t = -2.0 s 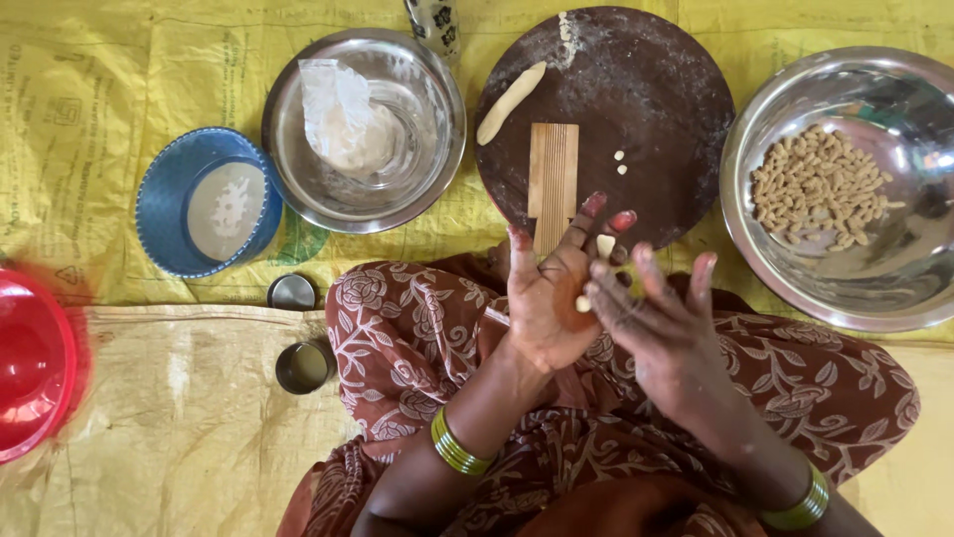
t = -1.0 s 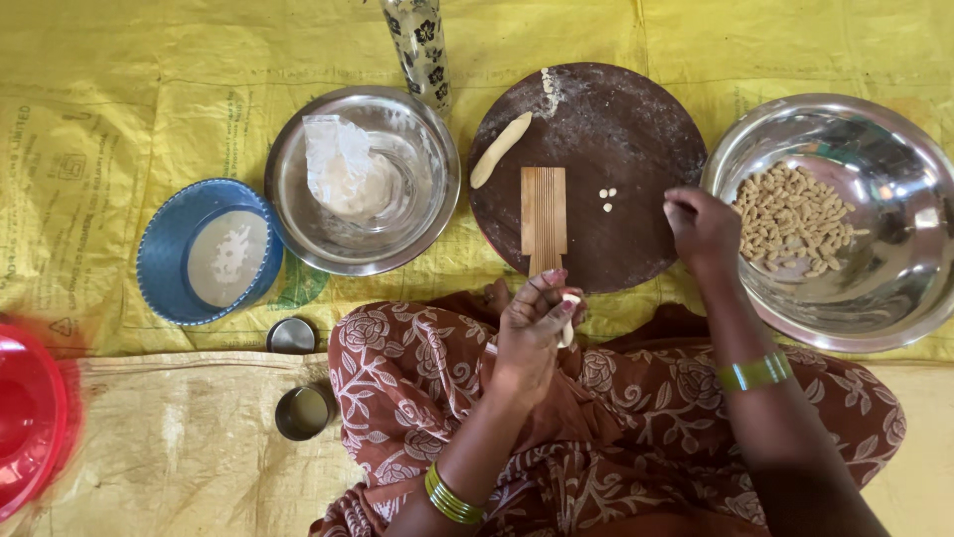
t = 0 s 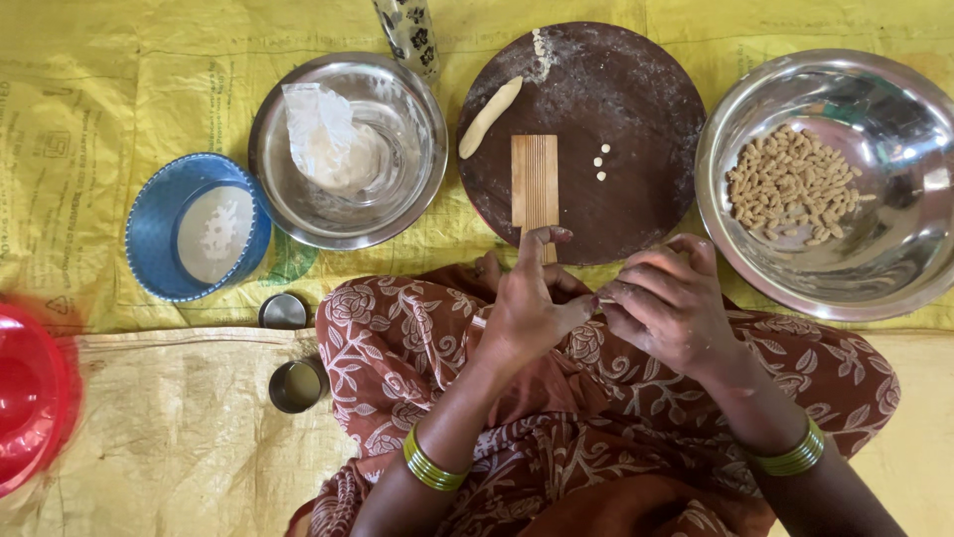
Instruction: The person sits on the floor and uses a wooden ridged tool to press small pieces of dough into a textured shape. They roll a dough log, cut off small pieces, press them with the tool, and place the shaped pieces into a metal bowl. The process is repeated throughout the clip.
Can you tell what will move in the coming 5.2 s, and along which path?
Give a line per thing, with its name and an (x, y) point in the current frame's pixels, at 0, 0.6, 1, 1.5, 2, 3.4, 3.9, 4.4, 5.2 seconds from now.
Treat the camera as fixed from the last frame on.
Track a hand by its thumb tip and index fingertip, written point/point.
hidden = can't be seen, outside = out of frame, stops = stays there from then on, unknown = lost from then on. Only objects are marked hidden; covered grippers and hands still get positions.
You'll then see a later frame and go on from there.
short dough strip: (602, 301) (566, 256) (564, 249) (557, 270) (551, 287) (555, 308) (563, 261) (556, 251) (555, 287)
small dough ball: hidden (541, 292) hidden hidden hidden (589, 165) stops
small dough ball: hidden hidden hidden hidden hidden (606, 283) (561, 288) (524, 292) hidden
left hand: (585, 301)/(558, 231) (479, 233)/(559, 213) (456, 223)/(557, 194) (468, 245)/(560, 220) (533, 263)/(542, 245) (557, 292)/(525, 214) (457, 247)/(552, 211) (454, 239)/(546, 204) (550, 295)/(550, 245)
right hand: (605, 306)/(612, 297) (539, 318)/(536, 309) (550, 311)/(514, 296) (561, 303)/(526, 297) (613, 220)/(632, 218) (610, 290)/(607, 281) (537, 327)/(520, 310) (561, 304)/(530, 286) (620, 212)/(626, 209)

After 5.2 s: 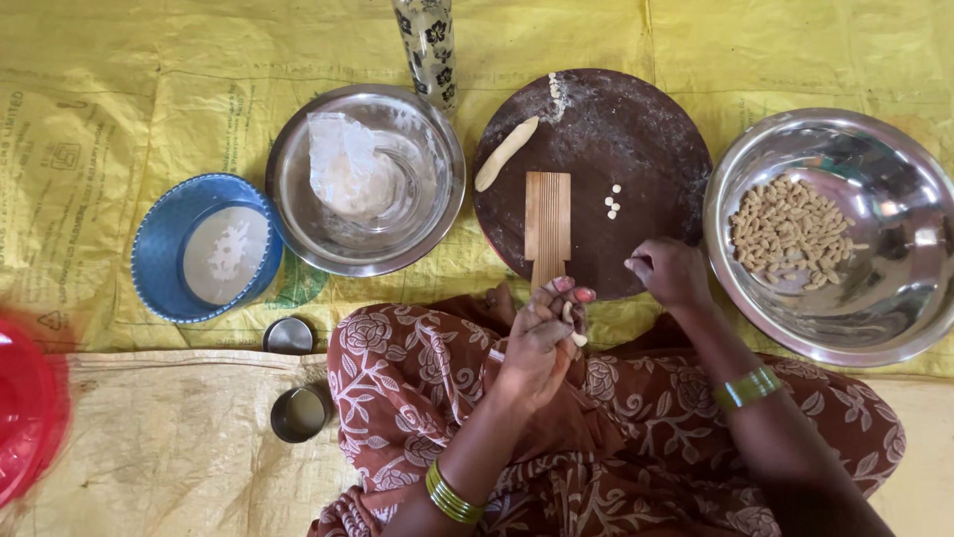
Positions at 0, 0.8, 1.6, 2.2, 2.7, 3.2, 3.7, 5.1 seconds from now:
short dough strip: (572, 325) (604, 346) (626, 342) (597, 312) (591, 317) (586, 321) (581, 325) (620, 359)
small dough ball: hidden hidden hidden (567, 334) hidden hidden hidden (668, 229)
left hand: (568, 333)/(569, 283) (590, 354)/(569, 249) (611, 342)/(571, 243) (501, 273)/(583, 248) (495, 264)/(582, 241) (496, 267)/(588, 244) (569, 309)/(564, 259) (598, 363)/(555, 246)
right hand: (631, 254)/(637, 252) (615, 367)/(602, 338) (619, 345)/(627, 345) (574, 352)/(562, 345) (593, 326)/(555, 314) (581, 342)/(558, 333) (632, 262)/(644, 256) (620, 374)/(625, 353)

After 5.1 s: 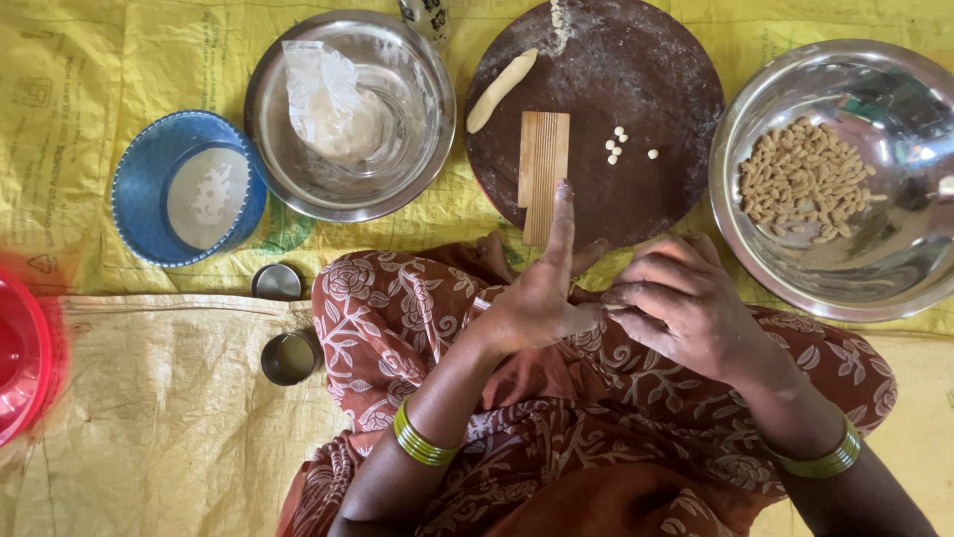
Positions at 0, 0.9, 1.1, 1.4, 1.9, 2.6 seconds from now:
short dough strip: (613, 306) (599, 244) (609, 234) (625, 217) (619, 207) (610, 194)
left hand: (590, 310)/(549, 184) (529, 218)/(598, 212) (535, 208)/(612, 208) (537, 190)/(632, 185) (522, 190)/(610, 181) (516, 181)/(596, 173)
right hand: (612, 321)/(618, 300) (577, 296)/(576, 286) (592, 272)/(582, 241) (615, 267)/(584, 235) (606, 238)/(585, 213) (569, 233)/(546, 206)

